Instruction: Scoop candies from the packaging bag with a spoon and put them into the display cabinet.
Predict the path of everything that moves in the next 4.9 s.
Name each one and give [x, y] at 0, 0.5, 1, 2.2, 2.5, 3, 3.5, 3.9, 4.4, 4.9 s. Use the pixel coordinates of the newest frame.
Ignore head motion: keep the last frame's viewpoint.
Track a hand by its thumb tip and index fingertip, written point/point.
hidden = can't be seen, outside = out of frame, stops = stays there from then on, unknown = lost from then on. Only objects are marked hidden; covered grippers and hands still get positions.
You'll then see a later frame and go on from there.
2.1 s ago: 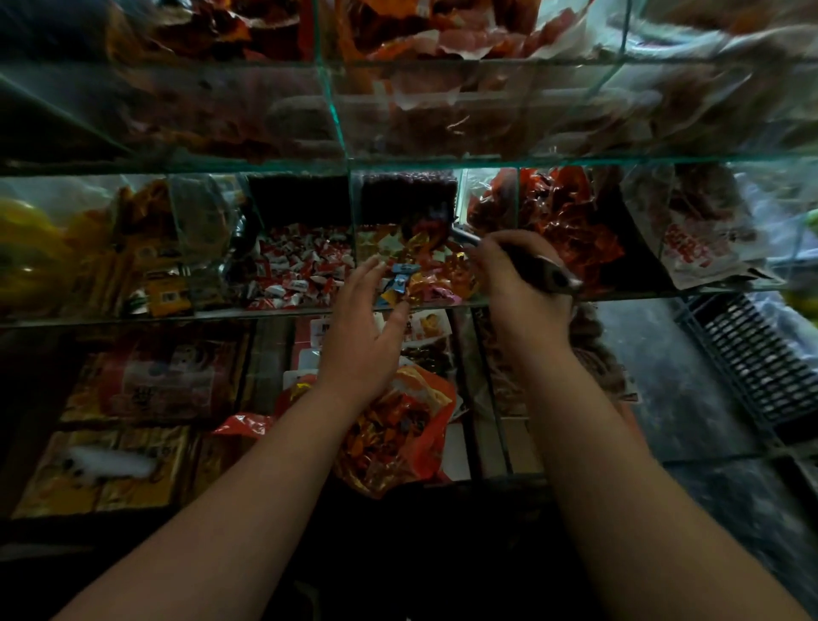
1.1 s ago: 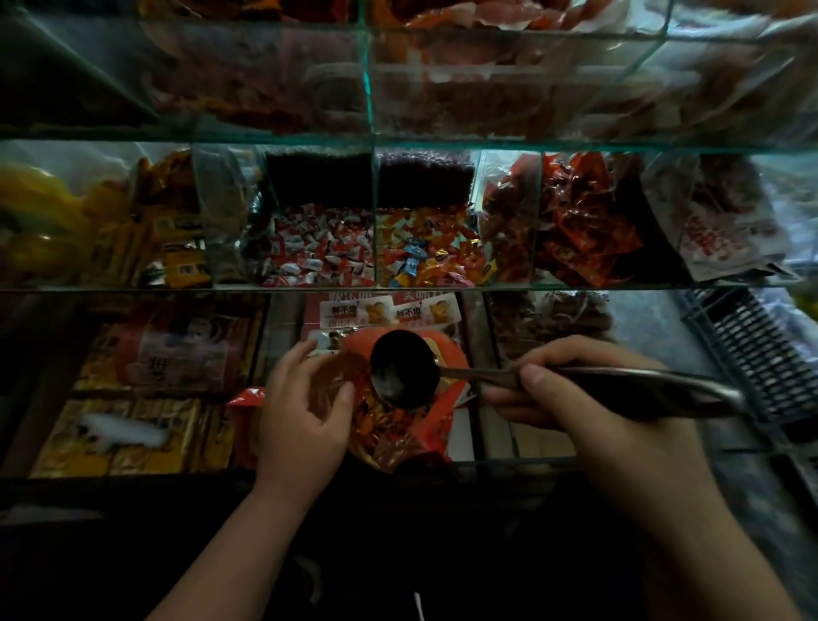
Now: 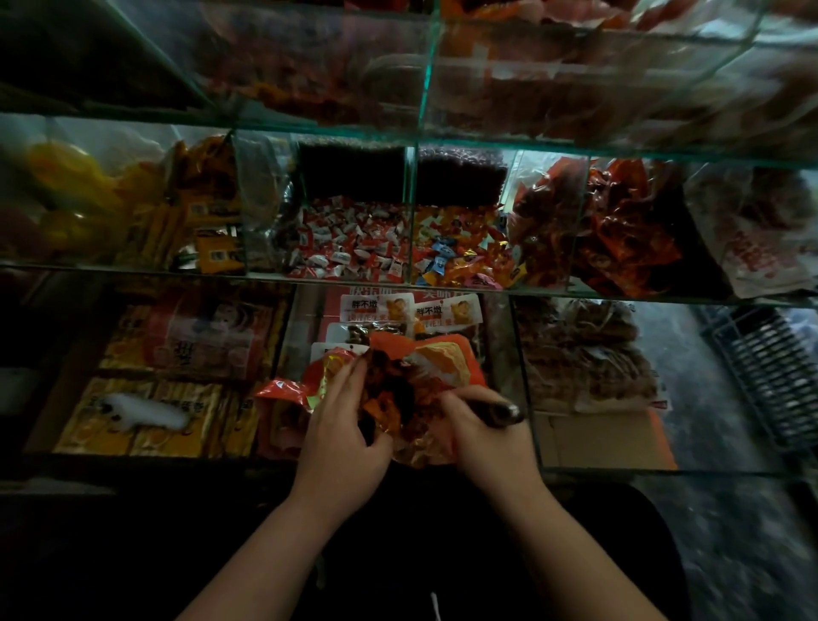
metal ladle with black handle: [460, 403] [528, 402] [589, 401] [538, 257] [608, 380] [440, 404] [451, 403] [449, 410] [503, 416] [531, 419]
orange-red candy bag: [403, 399] [425, 404] [425, 404] [425, 404] [425, 404] [405, 392] [403, 398] [405, 396] [411, 401] [431, 405]
left hand: [393, 421]/[364, 349] [396, 411]/[382, 351] [437, 371]/[422, 341] [459, 275]/[443, 226] [390, 344]/[373, 320] [375, 414]/[358, 343] [374, 429]/[359, 348] [379, 429]/[363, 347] [390, 420]/[353, 341] [419, 410]/[412, 362]
right hand: [438, 391]/[432, 391] [548, 373]/[531, 389] [593, 378]/[594, 387] [520, 279]/[522, 264] [593, 377]/[602, 385] [428, 425]/[420, 403] [440, 396]/[426, 398] [432, 407]/[425, 409] [504, 393]/[504, 385] [541, 398]/[541, 390]

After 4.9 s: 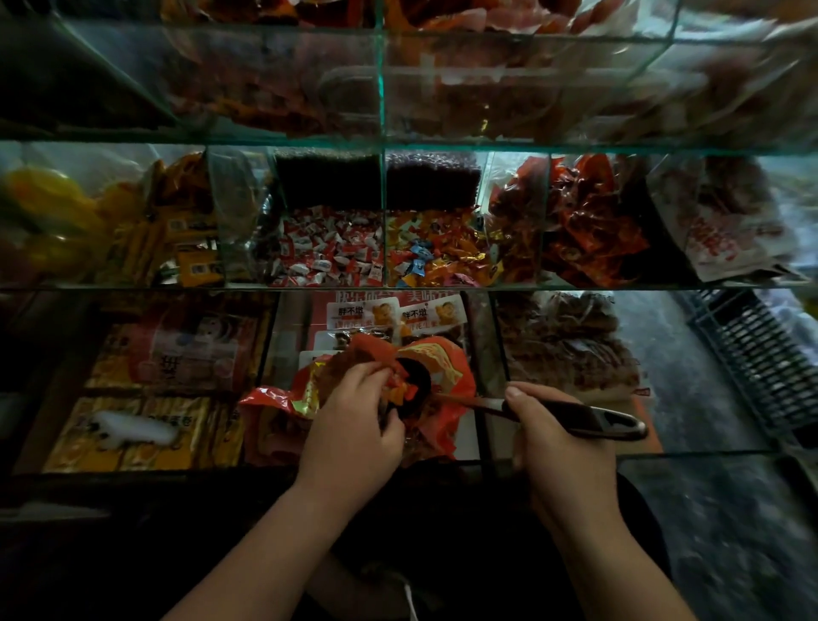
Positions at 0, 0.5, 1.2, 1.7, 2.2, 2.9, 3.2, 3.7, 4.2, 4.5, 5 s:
metal ladle with black handle: [505, 407] [555, 414] [564, 266] [498, 261] [524, 412] [414, 389] [426, 397] [475, 402] [472, 412] [479, 406] [518, 398]
orange-red candy bag: [403, 399] [403, 399] [403, 399] [403, 399] [403, 399] [385, 388] [387, 391] [397, 396] [399, 397] [398, 398] [409, 401]
left hand: [399, 407]/[391, 360] [410, 371]/[401, 357] [443, 230]/[421, 197] [417, 283]/[404, 251] [360, 364]/[354, 354] [347, 420]/[340, 352] [354, 426]/[348, 353] [353, 425]/[343, 350] [356, 428]/[353, 351] [362, 427]/[346, 352] [387, 380]/[359, 337]
right hand: [514, 387]/[512, 379] [521, 406]/[533, 399] [572, 257]/[573, 254] [490, 291]/[487, 265] [495, 404]/[504, 415] [404, 394]/[394, 397] [414, 391]/[407, 389] [483, 384]/[480, 386] [478, 397]/[474, 397] [490, 393]/[488, 392] [517, 385]/[520, 383]

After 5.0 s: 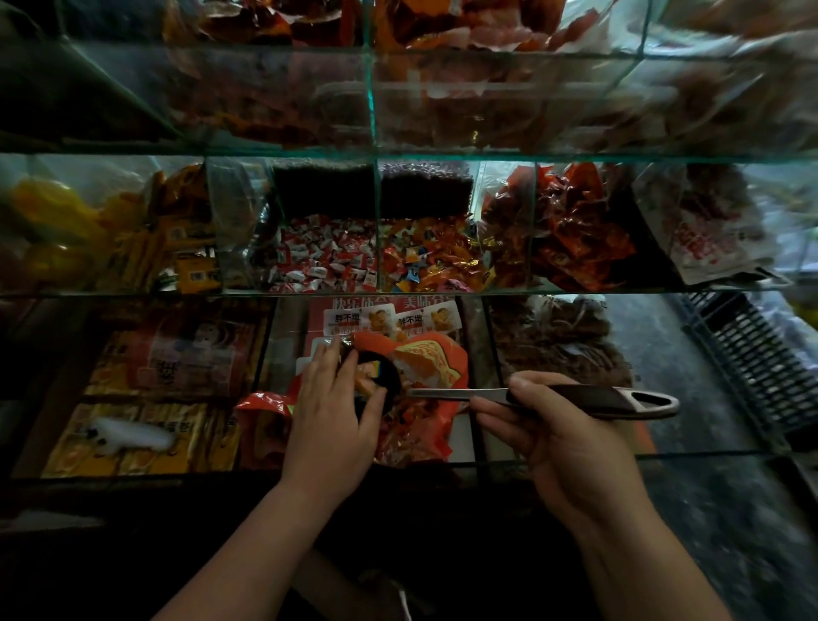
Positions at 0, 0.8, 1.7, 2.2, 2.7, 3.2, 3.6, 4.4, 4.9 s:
metal ladle with black handle: [505, 397] [547, 290] [462, 359] [420, 393] [418, 398] [413, 401] [435, 392] [513, 404] [545, 405]
orange-red candy bag: [399, 403] [399, 403] [399, 403] [382, 401] [382, 401] [382, 399] [381, 404] [392, 402] [392, 402]
left hand: [380, 382]/[352, 341] [425, 261]/[387, 223] [366, 354]/[346, 324] [362, 430]/[327, 360] [361, 438]/[340, 360] [366, 436]/[342, 359] [373, 431]/[337, 359] [404, 414]/[398, 375] [398, 384]/[394, 361]
right hand: [504, 385]/[506, 382] [558, 283]/[556, 281] unknown

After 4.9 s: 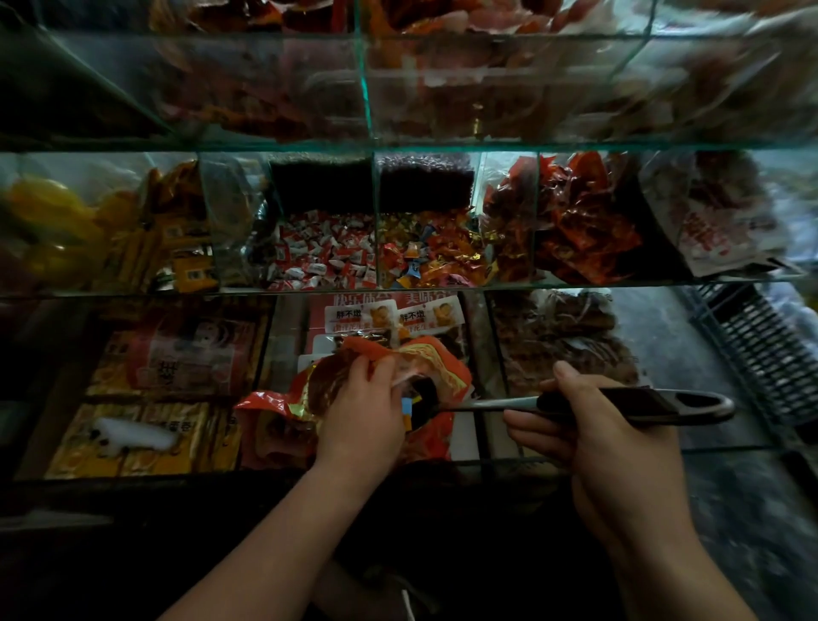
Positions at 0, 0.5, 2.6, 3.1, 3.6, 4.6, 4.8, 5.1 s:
metal ladle with black handle: [550, 405] [544, 393] [492, 398] [411, 400] [428, 385] [482, 405] [502, 406] [527, 409]
left hand: [399, 382]/[395, 359] [413, 391]/[400, 350] [354, 389]/[357, 345] [359, 409]/[350, 333] [358, 415]/[342, 339] [363, 403]/[344, 341] [393, 403]/[397, 361] [414, 379]/[393, 347]
right hand: [553, 360]/[541, 387] [548, 353]/[536, 379] [473, 399]/[474, 435] [402, 425]/[395, 402] [412, 367]/[412, 372] [492, 384]/[485, 388] [509, 382]/[504, 388] [509, 408]/[519, 395]

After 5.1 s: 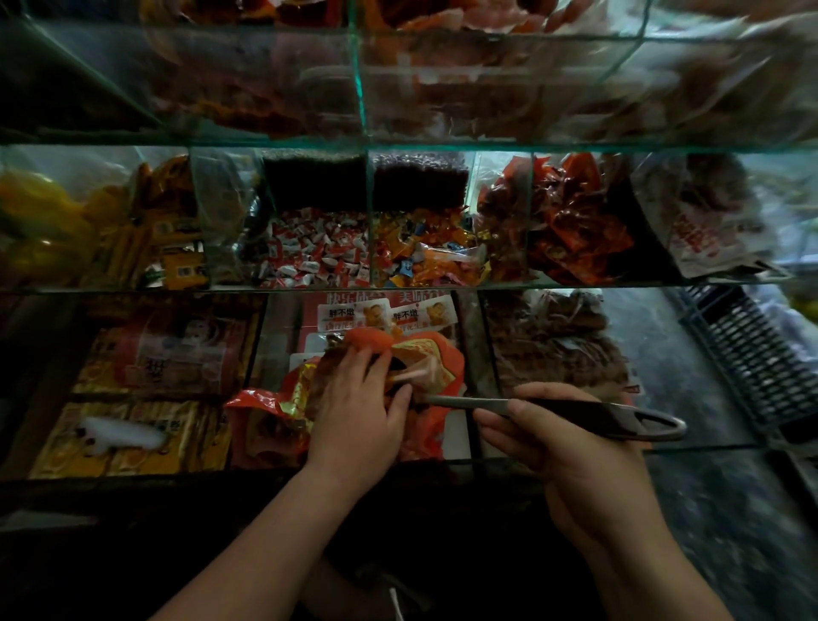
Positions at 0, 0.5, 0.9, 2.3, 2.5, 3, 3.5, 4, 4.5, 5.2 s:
metal ladle with black handle: [518, 408] [576, 387] [557, 287] [533, 400] [443, 406] [420, 397] [425, 396] [454, 390] [505, 391] [538, 390]
left hand: [406, 378]/[385, 346] [410, 330]/[401, 312] [450, 238]/[436, 210] [363, 384]/[349, 346] [349, 409]/[336, 377] [353, 426]/[343, 359] [353, 426]/[340, 356] [359, 422]/[334, 352] [399, 413]/[383, 363] [398, 359]/[389, 324]
right hand: [501, 408]/[510, 394] [549, 391]/[552, 370] [554, 274]/[554, 269] [507, 373]/[500, 394] [423, 403]/[423, 406] [410, 388]/[406, 400] [413, 383]/[405, 389] [464, 364]/[457, 371] [519, 368]/[513, 381] [508, 383]/[526, 379]

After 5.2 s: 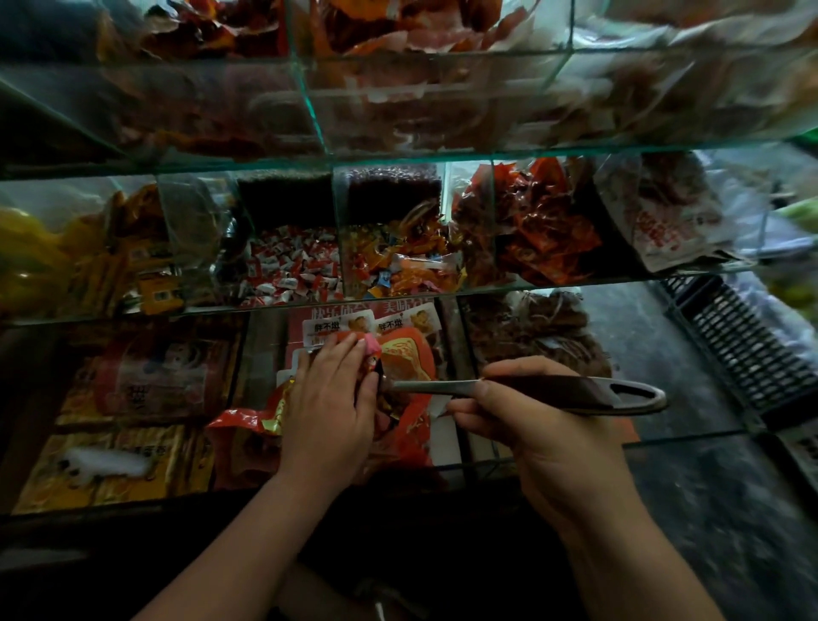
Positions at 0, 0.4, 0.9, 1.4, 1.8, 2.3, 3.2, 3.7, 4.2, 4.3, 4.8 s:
metal ladle with black handle: [498, 389] [529, 324] [440, 256] [448, 339] [417, 427] [388, 401] [375, 418] [396, 402] [406, 404] [415, 397] [464, 396]
left hand: [371, 368]/[363, 334] [403, 279]/[384, 247] [361, 289]/[329, 246] [362, 314]/[324, 261] [315, 406]/[311, 359] [323, 431]/[316, 368] [328, 443]/[313, 370] [336, 440]/[310, 372] [345, 435]/[314, 370] [342, 433]/[312, 371] [342, 416]/[312, 360]
right hand: [472, 385]/[484, 379] [522, 297]/[522, 302] [428, 297]/[420, 266] [432, 343]/[406, 377] [407, 433]/[402, 425] [384, 411]/[379, 407] [370, 428]/[363, 431] [387, 392]/[382, 388] [403, 399]/[396, 400] [417, 383]/[413, 385] [481, 370]/[478, 383]

